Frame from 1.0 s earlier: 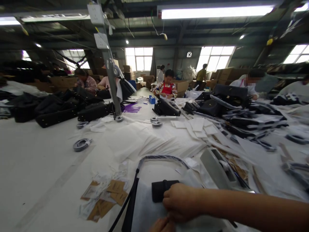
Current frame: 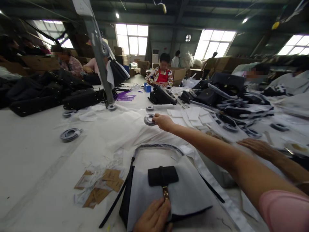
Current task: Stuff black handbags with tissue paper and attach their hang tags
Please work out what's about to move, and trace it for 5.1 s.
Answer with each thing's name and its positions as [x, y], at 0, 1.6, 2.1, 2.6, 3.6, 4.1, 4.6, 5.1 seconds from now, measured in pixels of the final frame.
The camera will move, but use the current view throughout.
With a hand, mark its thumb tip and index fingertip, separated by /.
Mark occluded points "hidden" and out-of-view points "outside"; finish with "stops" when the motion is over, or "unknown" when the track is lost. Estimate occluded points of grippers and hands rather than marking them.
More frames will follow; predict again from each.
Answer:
black handbag with tissue cover: [164, 192] hidden hidden hidden [161, 197] [171, 206] [165, 200] [165, 200]
coiled wrapped strap: [150, 121] [133, 148] stops
flat white foam pad: hidden [186, 120] [165, 167] [160, 171] [158, 199] [164, 205] [168, 198] [167, 198]
right hand: [155, 124]/[153, 122] [208, 125]/[201, 123] [193, 176]/[181, 168] [178, 188]/[168, 166] [181, 214]/[168, 200] [181, 213]/[169, 202] [231, 228]/[222, 221] [231, 194]/[222, 190]

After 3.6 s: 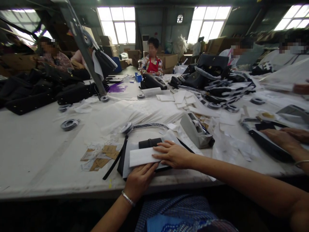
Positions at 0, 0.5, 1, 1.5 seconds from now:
flat white foam pad: [145, 157] [148, 157] [153, 156] [152, 155]
left hand: [152, 172]/[158, 163] [158, 169]/[159, 155] [158, 168]/[161, 155] [157, 166]/[161, 154]
right hand: [162, 163]/[153, 156] [162, 163]/[154, 158] [192, 163]/[187, 160] [194, 143]/[189, 142]

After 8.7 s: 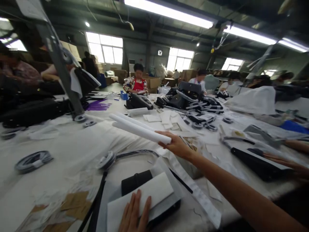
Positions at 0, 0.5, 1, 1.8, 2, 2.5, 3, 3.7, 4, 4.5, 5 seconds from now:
black handbag with tissue cover: [138, 200] [138, 200] [138, 200] [136, 201] [136, 201] [138, 202] [139, 202] [137, 200] [135, 206] [136, 204] [135, 210]
flat white foam pad: [140, 202] hidden hidden [140, 198] [140, 199] [142, 197] [142, 197] [141, 200] [141, 201] [141, 201] [134, 204]
bunch of white foam tubes: [141, 128] [125, 127] [128, 130] stops
white foam tube: [135, 131] [114, 138] [95, 142] outside outside outside hidden hidden hidden hidden hidden
right hand: [158, 143]/[155, 133] [133, 149]/[125, 134] [109, 148]/[111, 141] [212, 217]/[198, 201] outside/[199, 223] [169, 222]/[167, 216] [172, 225]/[165, 224] [174, 203]/[164, 199] [181, 207]/[173, 198] [183, 213]/[177, 198] [181, 215]/[176, 195]

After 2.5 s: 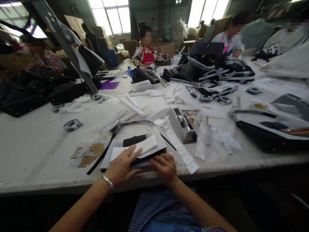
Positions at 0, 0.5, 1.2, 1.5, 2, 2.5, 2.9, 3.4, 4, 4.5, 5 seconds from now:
black handbag with tissue cover: [134, 152] [134, 152] [134, 151] [131, 154] [132, 153] [127, 154] [125, 153] [128, 151] [122, 156] [124, 152] [127, 153]
flat white foam pad: [134, 148] [134, 148] [134, 150] [134, 151] [133, 150] [127, 151] [124, 150] [125, 148] [121, 150] [121, 148] [127, 149]
thin white tissue strip: hidden hidden hidden hidden hidden hidden hidden hidden [167, 161] [161, 187] [161, 187]
left hand: [139, 167]/[142, 149] [139, 165]/[141, 150] [140, 161]/[144, 151] [138, 161]/[148, 151] [138, 162]/[147, 152] [141, 163]/[141, 152] [134, 161]/[137, 152] [130, 159]/[134, 148] [133, 158]/[130, 147] [133, 158]/[131, 147] [133, 159]/[138, 150]
right hand: [151, 163]/[150, 160] [152, 165]/[147, 163] [159, 155]/[151, 151] [162, 158]/[155, 151] [162, 160]/[161, 153] [155, 158]/[156, 148] [168, 159]/[164, 150] [182, 151]/[180, 148] [168, 170]/[167, 170] [149, 157]/[150, 144] unknown

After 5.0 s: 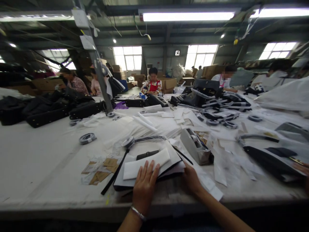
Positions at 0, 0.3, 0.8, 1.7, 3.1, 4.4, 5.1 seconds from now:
flat white foam pad: [147, 164] [152, 167] [154, 169] [151, 166] stops
small white tissue piece: hidden hidden [169, 154] [167, 152] [168, 162] [169, 162] [172, 162]
left hand: [153, 177]/[159, 166] [159, 181]/[166, 171] [160, 183]/[168, 173] [156, 179]/[165, 169] [165, 182]/[172, 172] [159, 179]/[171, 168] [168, 188]/[171, 168]

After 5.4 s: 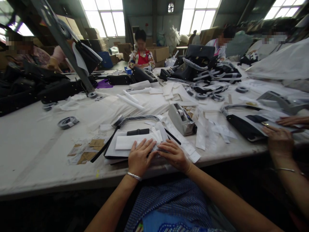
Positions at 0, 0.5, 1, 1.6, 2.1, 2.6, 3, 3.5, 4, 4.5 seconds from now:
thin white tissue strip: hidden hidden hidden hidden [163, 173] [160, 167] [154, 143] [154, 143] [157, 141] [156, 140]
left hand: [156, 151]/[156, 142] [157, 151]/[157, 142] [155, 151]/[157, 143] [155, 151]/[157, 143] [154, 151]/[158, 143] [154, 151]/[158, 144] [153, 151]/[156, 148] [152, 151]/[155, 145] stops
right hand: [165, 155]/[158, 154] [166, 156]/[160, 155] [174, 166]/[167, 160] [170, 161]/[164, 161] [169, 179]/[162, 179] [165, 166]/[158, 167] [157, 139]/[154, 140] [156, 142]/[157, 140] [159, 135]/[159, 133] [180, 112]/[182, 116]

